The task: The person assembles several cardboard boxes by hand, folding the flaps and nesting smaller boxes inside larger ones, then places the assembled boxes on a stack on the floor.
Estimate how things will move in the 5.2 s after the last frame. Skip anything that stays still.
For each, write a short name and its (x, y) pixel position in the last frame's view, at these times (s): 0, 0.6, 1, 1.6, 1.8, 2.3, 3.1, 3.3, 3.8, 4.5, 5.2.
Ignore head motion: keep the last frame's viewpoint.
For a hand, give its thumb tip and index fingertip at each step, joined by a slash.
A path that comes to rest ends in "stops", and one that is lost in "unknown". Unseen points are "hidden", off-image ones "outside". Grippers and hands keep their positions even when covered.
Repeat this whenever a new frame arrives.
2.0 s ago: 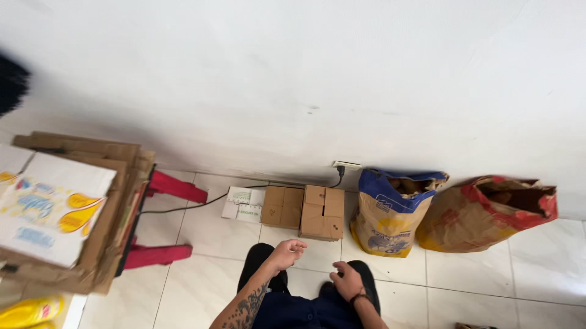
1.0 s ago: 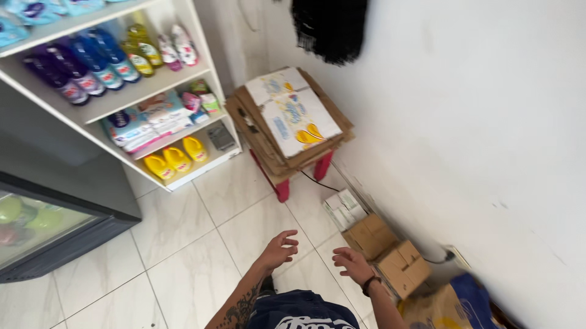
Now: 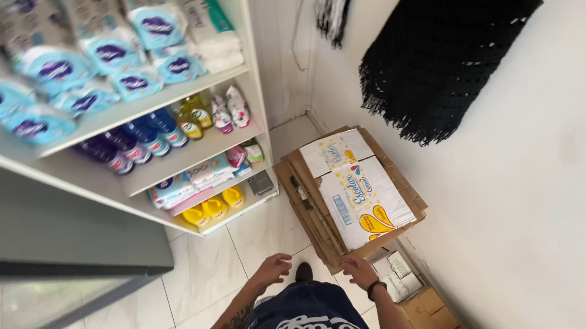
white Escolar cardboard box: (356, 188) (354, 185) (354, 184) (355, 180) (365, 174) (363, 172) (362, 167) (358, 175) (358, 176) (361, 167) (364, 167)
left hand: (291, 263)/(292, 259) (302, 185)/(305, 184) (330, 158)/(330, 149) (328, 148)/(327, 142) (326, 141)/(330, 135) (319, 129)/(330, 140) (351, 173)/(368, 146) (344, 169)/(362, 155) (320, 177)/(341, 169) (330, 164)/(341, 154) (334, 191)/(364, 165)
right hand: (341, 264)/(339, 262) (358, 254)/(364, 262) (356, 240)/(368, 254) (367, 243)/(372, 249) (383, 242)/(389, 248) (384, 216)/(403, 221) (364, 182)/(392, 196) (351, 191)/(375, 210) (372, 191)/(398, 203) (340, 242)/(347, 209) (364, 184)/(388, 186)

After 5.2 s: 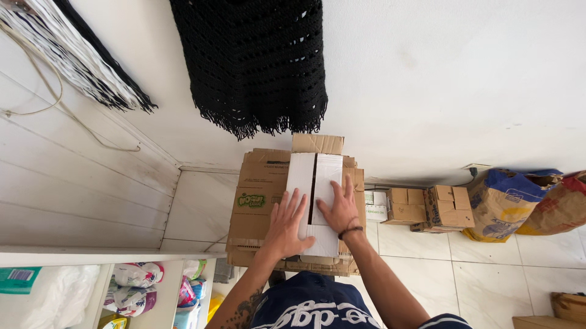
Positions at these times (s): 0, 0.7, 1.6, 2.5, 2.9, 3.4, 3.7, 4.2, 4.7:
left hand: (312, 241)/(306, 196) (315, 237)/(308, 198) (314, 233)/(310, 201) (314, 233)/(310, 201) (315, 234)/(310, 201) (316, 235)/(311, 202) (315, 234)/(311, 202) (313, 239)/(309, 206) (298, 197)/(288, 193)
right hand: (316, 203)/(330, 183) (311, 177)/(320, 150) (324, 167)/(325, 161) (323, 170)/(322, 169) (323, 173)/(322, 177) (317, 171)/(320, 182) (304, 165)/(322, 171) (319, 169)/(328, 150) (344, 196)/(341, 204)

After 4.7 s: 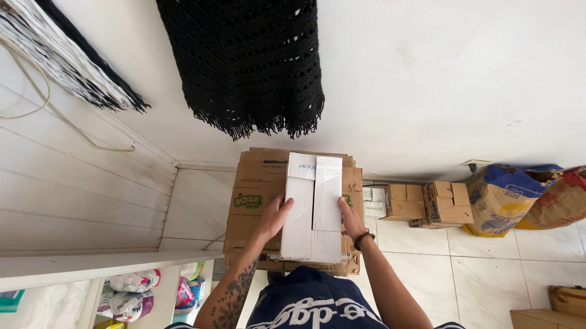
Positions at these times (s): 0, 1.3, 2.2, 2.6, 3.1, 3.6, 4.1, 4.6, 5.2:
left hand: (295, 199)/(286, 195) (292, 215)/(284, 200) (284, 167)/(306, 153) (280, 166)/(302, 152) (302, 174)/(305, 155) (303, 184)/(304, 163) (304, 181)/(310, 159) (307, 180)/(304, 182) (307, 189)/(316, 183)
right hand: (342, 197)/(339, 204) (349, 223)/(342, 213) (328, 259)/(334, 257) (327, 264)/(332, 264) (320, 233)/(328, 211) (308, 193)/(325, 177) (318, 182)/(326, 169) (327, 175)/(331, 167) (322, 172)/(332, 172)

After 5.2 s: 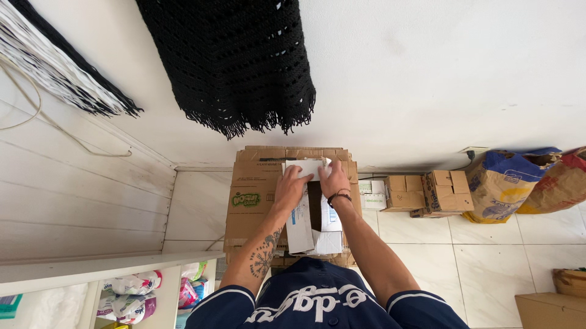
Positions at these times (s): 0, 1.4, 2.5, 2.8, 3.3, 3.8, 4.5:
white Escolar cardboard box: (312, 206) (308, 207) (540, 316) (534, 287) (533, 235) (464, 241) (397, 234)
left hand: (303, 184)/(312, 178) (283, 230)/(275, 195) (466, 306)/(445, 264) (483, 283)/(447, 241) (479, 240)/(452, 213) (422, 237)/(400, 219) (376, 228)/(362, 223)
right hand: (318, 166)/(328, 166) (319, 242)/(332, 195) outside (496, 313)/(534, 309) (535, 267)/(537, 252) (521, 236)/(499, 233) (414, 233)/(416, 235)

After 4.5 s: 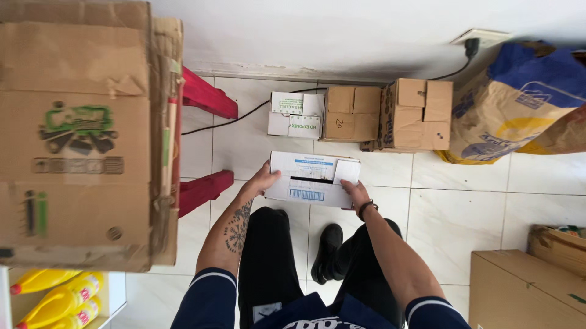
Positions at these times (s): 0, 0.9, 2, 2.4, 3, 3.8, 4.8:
white Escolar cardboard box: (312, 180) (303, 165) (299, 169) stops
brown cardboard box with green logos: (73, 142) (73, 142) (73, 142) (73, 142) (73, 142) (73, 142) (128, 133)
left hand: (284, 170)/(272, 159) (272, 176)/(267, 156) (271, 205)/(258, 199) (284, 266)/(272, 249) outside/(205, 328) (33, 304)/(45, 279) outside
right hand: (339, 179)/(346, 179) (332, 171)/(339, 165) (340, 231)/(344, 222) (359, 276)/(352, 269) (344, 293)/(339, 289) (220, 253)/(220, 244) (185, 172)/(225, 157)

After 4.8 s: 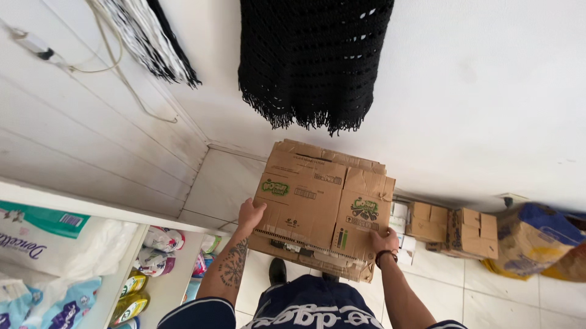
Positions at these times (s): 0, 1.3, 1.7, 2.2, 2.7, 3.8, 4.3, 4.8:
brown cardboard box with green logos: (322, 203) (320, 203) (321, 203) (325, 187) (332, 196) (337, 197) (332, 194) (329, 192)
left hand: (266, 201)/(252, 198) (252, 182)/(264, 176) (282, 172)/(283, 156) (296, 177)/(293, 169) (295, 200)/(291, 183) (312, 140)/(332, 133) stops
right hand: (370, 230)/(387, 227) (389, 219)/(385, 222) (392, 224)/(385, 222) (348, 215)/(376, 190) (362, 242)/(363, 225) (347, 269)/(355, 267) (346, 268)/(353, 268) (347, 226)/(349, 229)

